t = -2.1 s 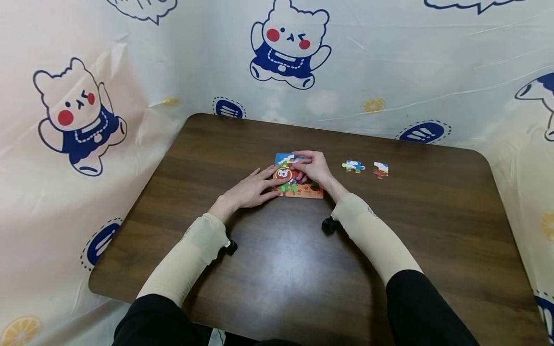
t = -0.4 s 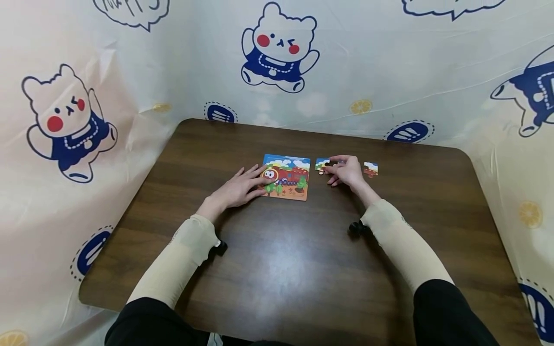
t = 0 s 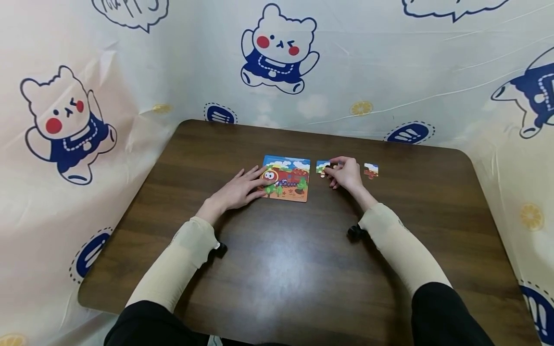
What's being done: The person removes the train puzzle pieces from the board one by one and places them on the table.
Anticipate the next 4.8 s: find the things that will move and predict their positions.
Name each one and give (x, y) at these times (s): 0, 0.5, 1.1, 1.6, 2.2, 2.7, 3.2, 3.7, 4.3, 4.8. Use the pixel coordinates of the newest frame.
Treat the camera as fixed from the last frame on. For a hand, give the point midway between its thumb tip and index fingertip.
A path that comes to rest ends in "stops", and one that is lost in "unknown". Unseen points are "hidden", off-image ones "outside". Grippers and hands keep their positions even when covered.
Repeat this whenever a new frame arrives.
right hand: (319, 165) (318, 166) (301, 172) (296, 178) stops

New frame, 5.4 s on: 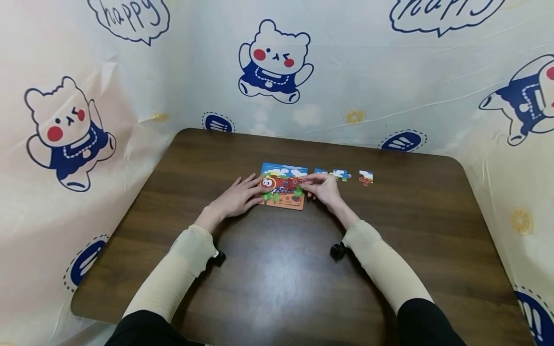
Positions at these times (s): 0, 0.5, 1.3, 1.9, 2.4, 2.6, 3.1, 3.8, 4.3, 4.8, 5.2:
red and green edge puzzle piece: (295, 185) (296, 185) (299, 180) (309, 184) (331, 192) (341, 195) (357, 197) stops
right hand: (293, 182) (293, 184) (298, 176) (309, 178) (332, 187) (340, 190) (356, 193) (362, 192) (362, 194) (361, 188) (331, 180)

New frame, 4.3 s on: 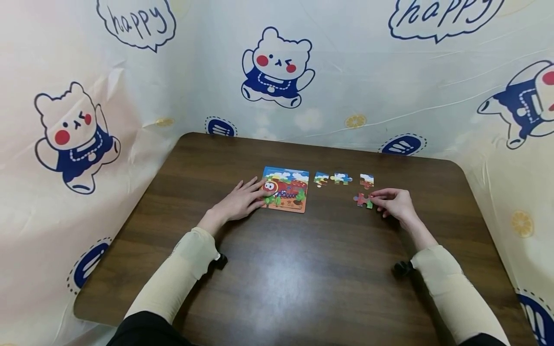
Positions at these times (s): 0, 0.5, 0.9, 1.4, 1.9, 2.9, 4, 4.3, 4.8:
right hand: (364, 196) (362, 191) (332, 183) (294, 176) (286, 177) (279, 185) stops

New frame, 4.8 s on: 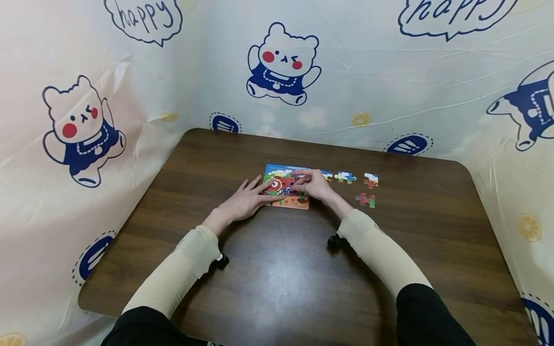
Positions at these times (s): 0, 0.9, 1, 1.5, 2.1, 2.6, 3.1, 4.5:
red and purple center puzzle piece: (288, 185) (315, 192) (321, 194) (341, 195) stops
right hand: (284, 180) (314, 187) (320, 189) (339, 192) (345, 193) (346, 191) (315, 183) (277, 178)

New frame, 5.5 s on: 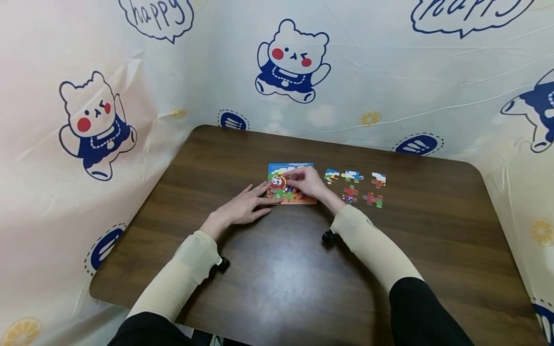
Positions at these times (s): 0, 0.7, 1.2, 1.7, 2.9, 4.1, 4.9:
train face puzzle piece: (278, 182) (299, 175) (324, 185) (328, 192) (329, 192) hidden hidden
left hand: (268, 206) (268, 206) (268, 205) (272, 204) (281, 207) (280, 207) unknown
right hand: (277, 178) (299, 173) (325, 181) (329, 188) (332, 189) (301, 194) (302, 194)

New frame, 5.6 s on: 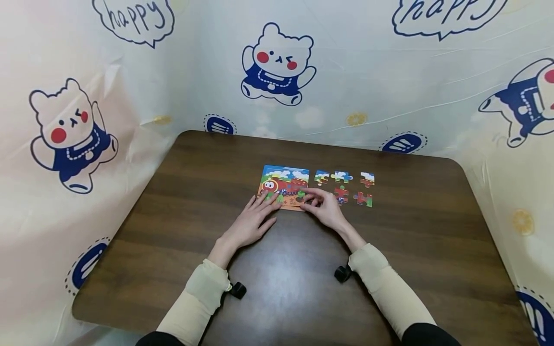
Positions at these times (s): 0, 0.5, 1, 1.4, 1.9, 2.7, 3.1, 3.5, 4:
orange cactus corner puzzle piece: (299, 201) (297, 200) (298, 199) (317, 197) (346, 207) (367, 220) (366, 220) (365, 220) hidden
right hand: (292, 198) (293, 198) (295, 197) (315, 195) (345, 205) (366, 218) (365, 219) (364, 218) (335, 206)

